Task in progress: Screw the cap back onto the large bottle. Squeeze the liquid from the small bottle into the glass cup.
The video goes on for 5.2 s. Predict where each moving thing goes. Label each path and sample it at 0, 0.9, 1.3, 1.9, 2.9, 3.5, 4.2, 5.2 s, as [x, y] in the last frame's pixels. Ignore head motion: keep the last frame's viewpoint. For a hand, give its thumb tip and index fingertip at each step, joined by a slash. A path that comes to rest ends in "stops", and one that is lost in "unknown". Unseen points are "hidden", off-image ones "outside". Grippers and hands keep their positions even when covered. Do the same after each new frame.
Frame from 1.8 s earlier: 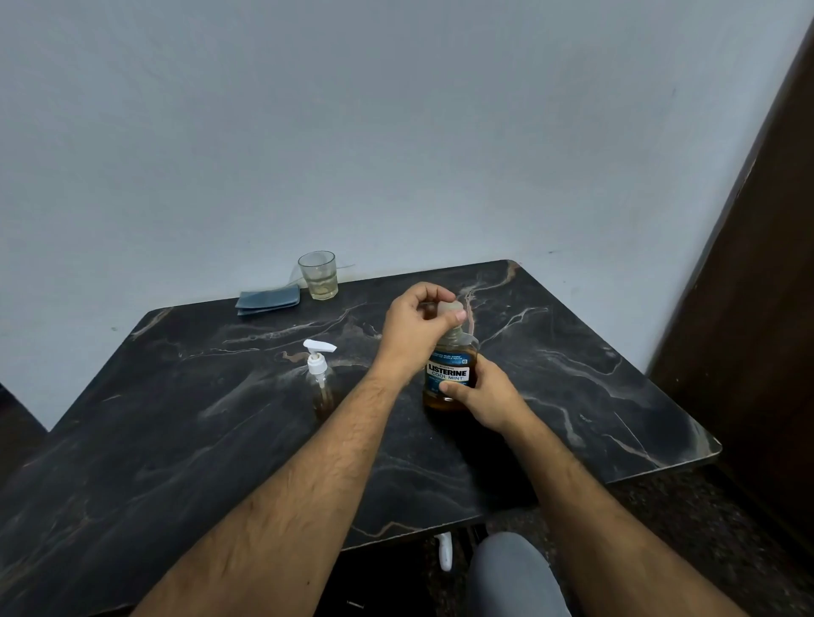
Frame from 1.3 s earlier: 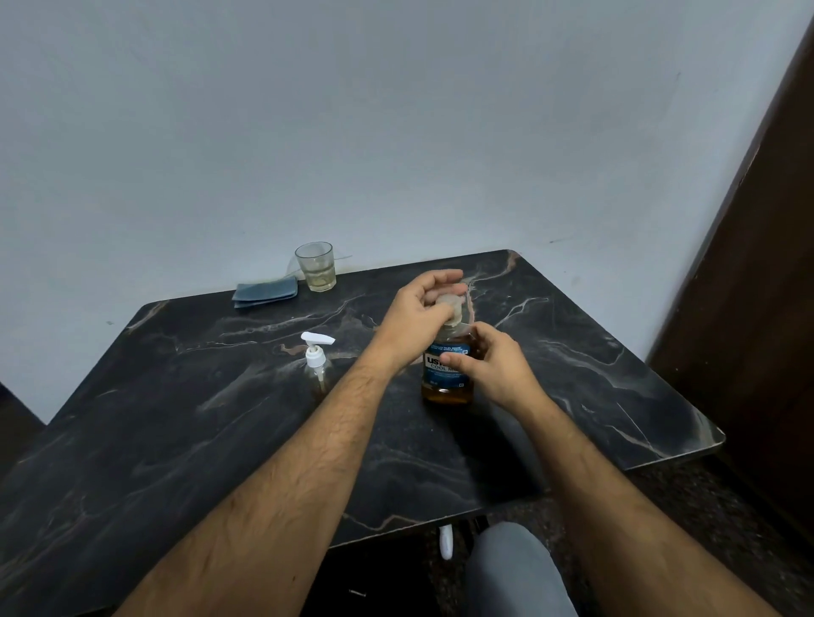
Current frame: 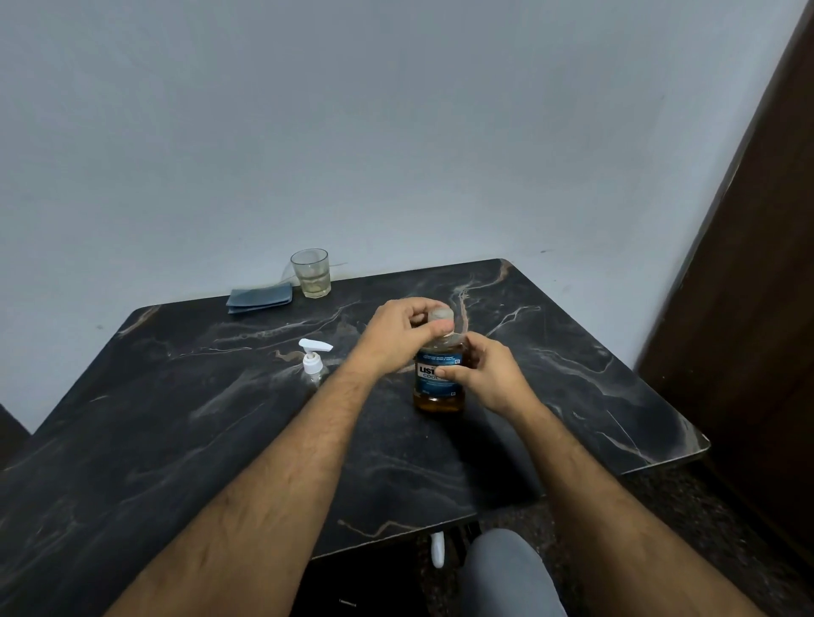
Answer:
large Listerine bottle: [439, 371] [439, 372] [436, 369] [528, 338] stops
translucent bottle cap: [440, 318] [438, 316] [437, 318] [539, 291] stops
clear glass cup: [312, 274] [312, 274] [312, 274] [312, 274] [312, 274] [312, 274] [312, 274] [266, 370]
left hand: [449, 325]/[450, 311] [450, 322]/[435, 303] [408, 371]/[416, 366] [501, 358]/[508, 328] [326, 409]/[334, 411] [286, 309]/[268, 295] [325, 280]/[299, 267] [291, 373]/[243, 346]
right hand: [437, 373]/[443, 348] [435, 372]/[441, 349] [443, 395]/[449, 373] [530, 359]/[540, 348] [390, 396]/[393, 394] [351, 314]/[358, 303] [329, 293]/[322, 268] [314, 409]/[311, 365]

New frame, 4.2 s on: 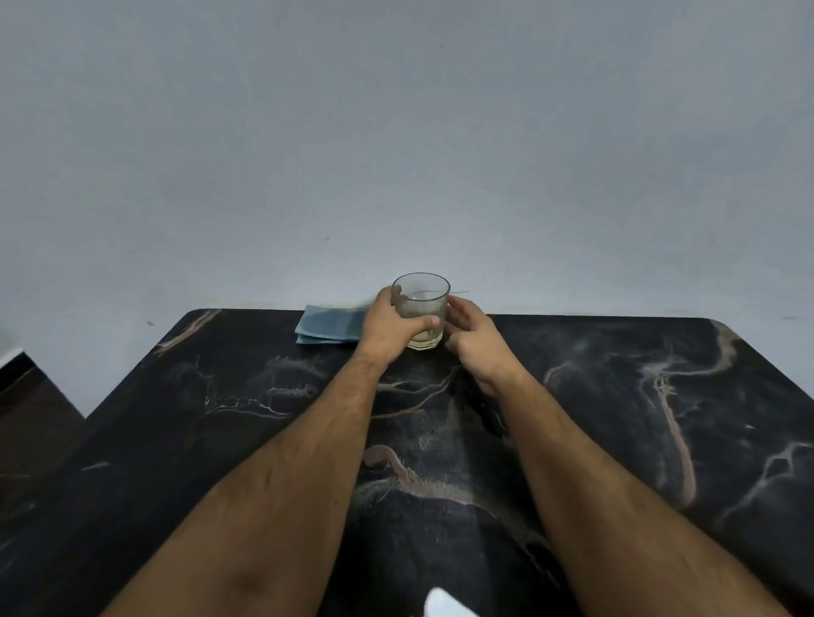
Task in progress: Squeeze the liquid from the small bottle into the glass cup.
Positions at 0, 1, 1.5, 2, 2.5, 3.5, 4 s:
small pump bottle: [445, 606] outside outside outside outside outside outside
clear glass cup: [421, 309] [332, 563] outside outside outside outside outside
left hand: [439, 323]/[402, 291] [382, 577]/[301, 473] outside/[367, 507] outside/[395, 525] outside/[423, 507] outside/[485, 462] outside/[481, 464]
right hand: [444, 348]/[439, 305] outside/[433, 607] outside outside outside outside outside/[719, 587]

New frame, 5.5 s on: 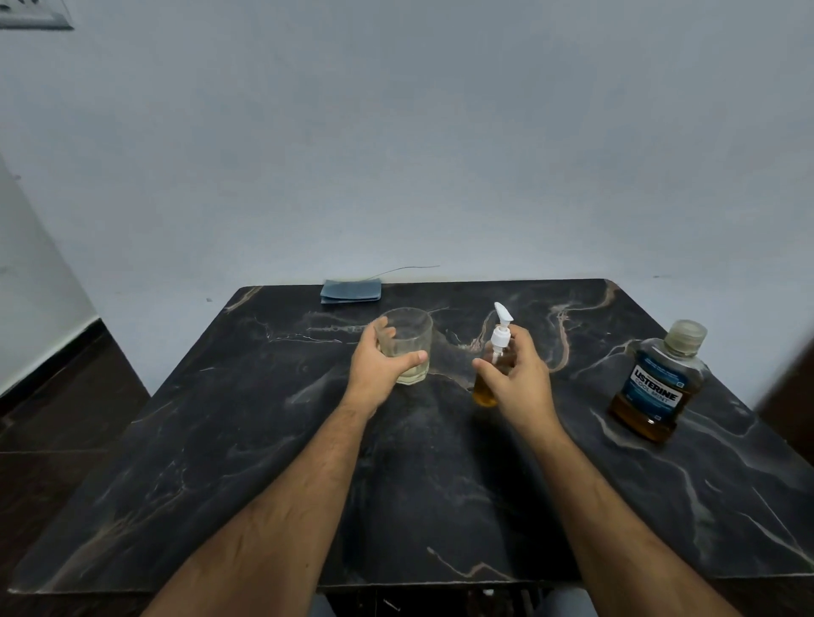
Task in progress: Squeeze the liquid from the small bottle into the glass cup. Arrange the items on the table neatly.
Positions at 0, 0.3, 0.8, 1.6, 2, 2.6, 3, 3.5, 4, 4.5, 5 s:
large Listerine bottle: [658, 388] [658, 388] [658, 388] [658, 388] [658, 388] [658, 388] [658, 388] [656, 384] [579, 370] [527, 311] [506, 273]
translucent bottle cap: [686, 336] [686, 336] [686, 336] [686, 336] [686, 336] [686, 336] [686, 336] [678, 334] [597, 320] [536, 269] [512, 240]
small pump bottle: [493, 363] [489, 349] [483, 348] [482, 351] [481, 355] [482, 356] [484, 362] [484, 364] [476, 356] [455, 304] [457, 270]
clear glass cup: [406, 345] [404, 320] [407, 277] stops
left hand: [426, 356]/[387, 320] [423, 328]/[384, 299] [425, 283]/[390, 265] [426, 282]/[381, 264] [446, 349]/[459, 330] [495, 383]/[461, 337] [497, 377]/[484, 357] [497, 381]/[484, 358] [490, 368]/[474, 346] [470, 313]/[451, 297] [468, 279]/[450, 266]
right hand: [474, 362]/[493, 326] [471, 353]/[486, 316] [469, 352]/[480, 315] [461, 374]/[481, 323] [493, 391]/[512, 346] [566, 422]/[575, 408] [649, 409]/[675, 427] [638, 404]/[666, 389] [572, 391]/[586, 365] [521, 327]/[532, 306] [504, 285]/[513, 272]

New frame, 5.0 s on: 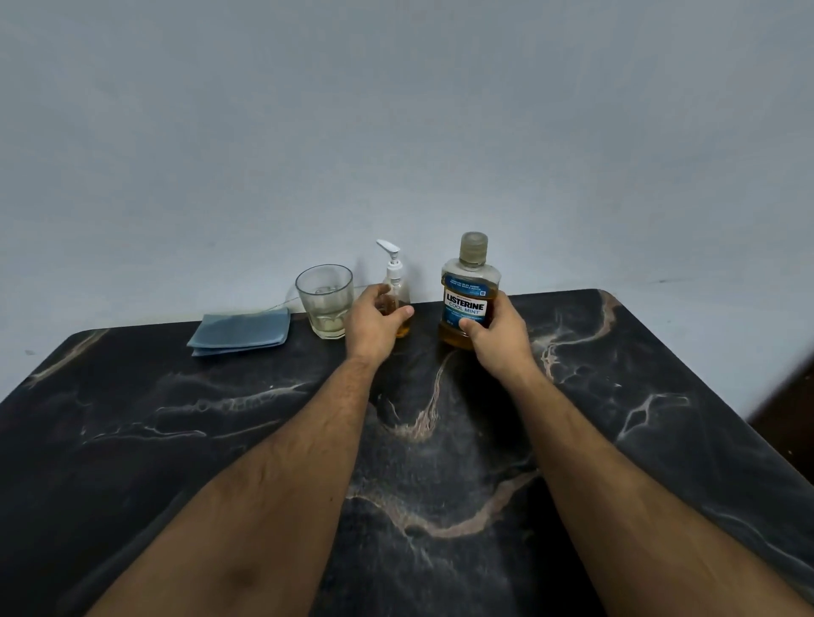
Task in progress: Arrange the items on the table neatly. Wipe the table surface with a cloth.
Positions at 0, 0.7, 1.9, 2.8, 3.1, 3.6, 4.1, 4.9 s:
large Listerine bottle: [467, 300] [461, 281] stops
translucent bottle cap: [473, 248] [465, 229] stops
folded blue cloth: [240, 332] [240, 332] [240, 332] [240, 332] [240, 332] [241, 331] [226, 344] outside
left hand: [412, 308]/[387, 287] [411, 305]/[384, 287] [400, 304]/[381, 286] [185, 414]/[183, 390] [157, 363]/[155, 354] [199, 350]/[195, 350] [188, 357]/[195, 354] outside
right hand: [464, 319]/[477, 295] [460, 298]/[469, 276] [470, 299]/[471, 265] [296, 390]/[308, 352] [258, 361]/[273, 348] [264, 326]/[269, 342] [239, 340]/[228, 388] outside

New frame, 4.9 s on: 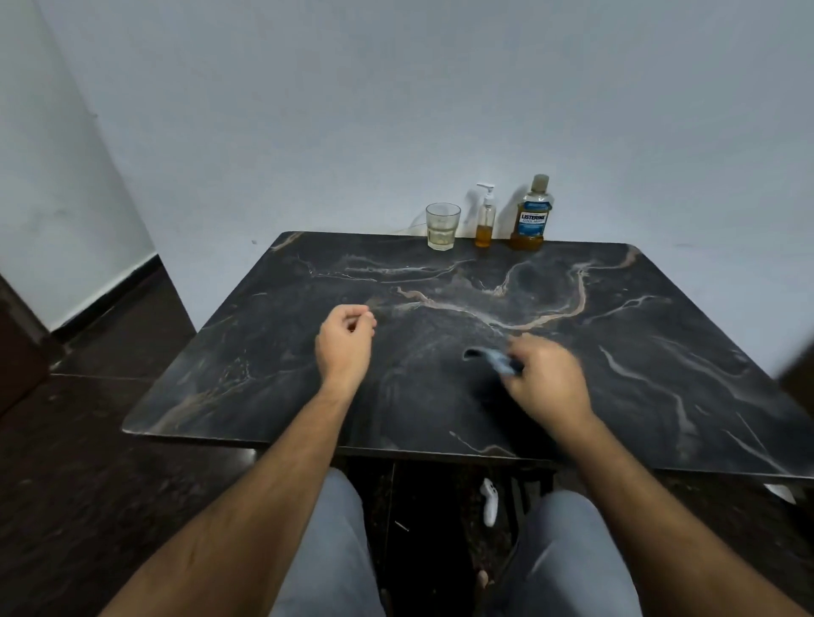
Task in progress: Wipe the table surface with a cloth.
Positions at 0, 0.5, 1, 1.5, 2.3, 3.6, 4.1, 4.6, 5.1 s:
folded blue cloth: [496, 360] [434, 396] [483, 336] [451, 383] [546, 343] [522, 311] [420, 355] [482, 431] [526, 436]
left hand: [367, 316]/[370, 315] [328, 332]/[330, 331] [322, 334]/[325, 335] [347, 330]/[345, 325] [365, 347]/[355, 327] [342, 346]/[341, 328] [339, 346]/[340, 329] [340, 347]/[342, 332] [350, 352]/[347, 337]
right hand: [501, 369]/[510, 373] [395, 419]/[400, 382] [452, 342]/[458, 323] [415, 401]/[419, 369] [512, 347]/[518, 329] [491, 312]/[499, 301] [376, 375]/[386, 349] [441, 502]/[445, 420] [520, 470]/[486, 406]

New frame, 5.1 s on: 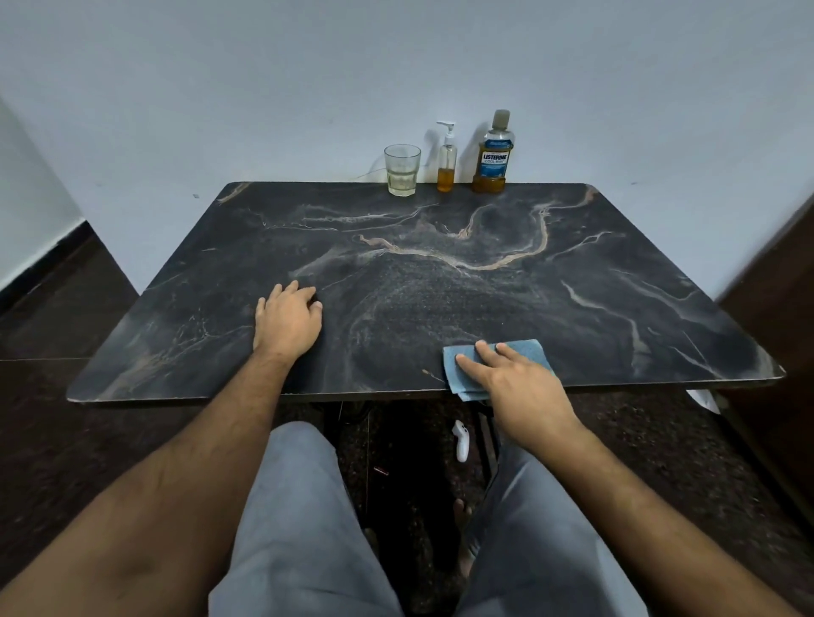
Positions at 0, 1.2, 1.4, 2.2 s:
folded blue cloth: [496, 366] [392, 229] [375, 221] [352, 185]
left hand: [315, 302]/[311, 288] [360, 239]/[355, 233] [338, 218]/[337, 218] [327, 184]/[324, 177]
right hand: [491, 398]/[457, 342] [419, 215]/[424, 218] [405, 219]/[408, 224] [370, 196]/[371, 189]

